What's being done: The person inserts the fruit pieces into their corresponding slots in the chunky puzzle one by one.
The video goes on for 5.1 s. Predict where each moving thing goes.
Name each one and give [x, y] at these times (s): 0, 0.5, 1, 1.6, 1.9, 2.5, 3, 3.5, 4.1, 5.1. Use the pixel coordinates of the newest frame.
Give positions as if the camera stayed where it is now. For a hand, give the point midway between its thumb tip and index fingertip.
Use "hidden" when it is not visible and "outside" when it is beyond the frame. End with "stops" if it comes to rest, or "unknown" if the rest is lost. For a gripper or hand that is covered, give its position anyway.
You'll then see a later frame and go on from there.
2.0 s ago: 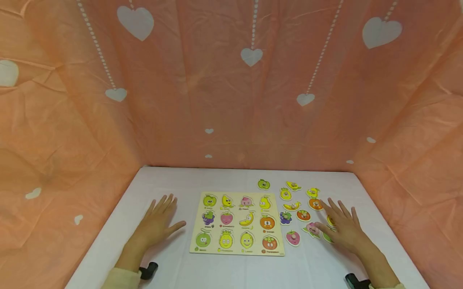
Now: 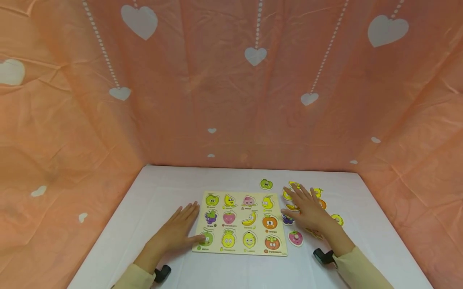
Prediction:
green apple puzzle piece: [266, 184] [266, 184] [266, 184] [266, 184] [266, 184] [266, 184] [266, 184] [267, 184] [265, 184] [248, 187]
left hand: [200, 222] [201, 227] [201, 231] stops
right hand: [280, 200] [273, 197] [268, 191] [266, 187] [267, 185] [266, 183] [264, 184] [264, 183] [263, 184] [247, 187]

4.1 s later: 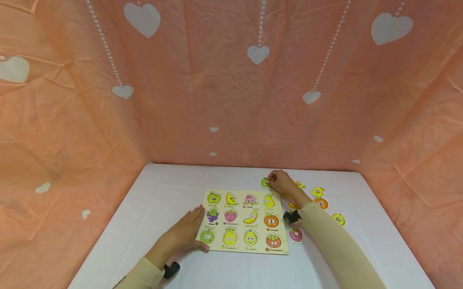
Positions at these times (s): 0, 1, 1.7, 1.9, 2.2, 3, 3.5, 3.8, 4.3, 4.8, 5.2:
green apple puzzle piece: [267, 183] [250, 186] [240, 190] [236, 191] [233, 191] [224, 192] [219, 194] [217, 194] [215, 195] stops
right hand: [264, 182] [249, 186] [238, 190] [235, 191] [231, 191] [222, 193] [218, 193] [216, 194] [213, 194] stops

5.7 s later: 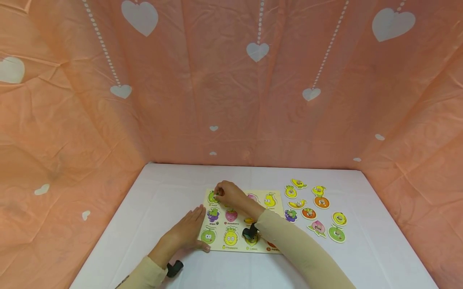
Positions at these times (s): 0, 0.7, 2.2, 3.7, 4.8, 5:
right hand: [211, 197] [212, 197] [227, 194] [252, 190] [273, 189] [277, 188]

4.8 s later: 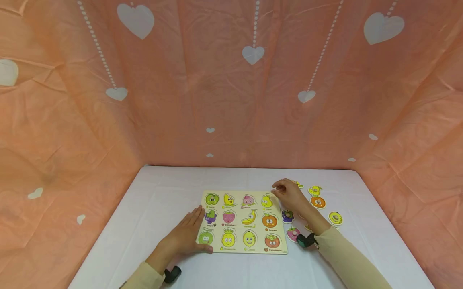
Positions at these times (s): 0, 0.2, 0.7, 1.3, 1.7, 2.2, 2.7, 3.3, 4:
yellow mango puzzle piece: [297, 185] [297, 185] [297, 185] [297, 185] [297, 185] [294, 183] [294, 184] [294, 182] [284, 182]
right hand: [270, 190] [274, 189] [284, 185] [293, 181] [293, 182] [292, 184] [292, 184] [292, 183] [282, 183]

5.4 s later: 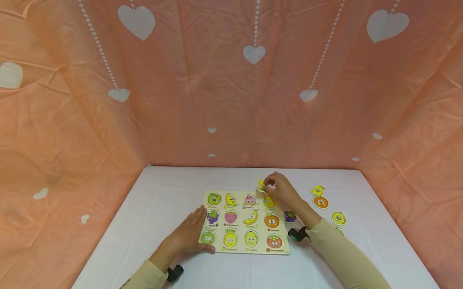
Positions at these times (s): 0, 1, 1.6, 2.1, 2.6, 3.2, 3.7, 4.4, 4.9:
yellow mango puzzle piece: [263, 185] [247, 190] [238, 193] [232, 196] stops
right hand: [260, 187] [245, 193] [236, 196] [230, 198] [228, 200] [227, 201] [228, 201] [234, 202] [242, 201]

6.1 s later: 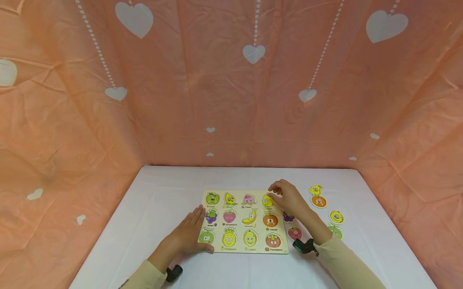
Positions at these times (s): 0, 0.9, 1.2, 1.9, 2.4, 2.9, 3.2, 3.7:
right hand: [266, 194] [291, 197] [298, 200] [308, 214] [312, 224] stops

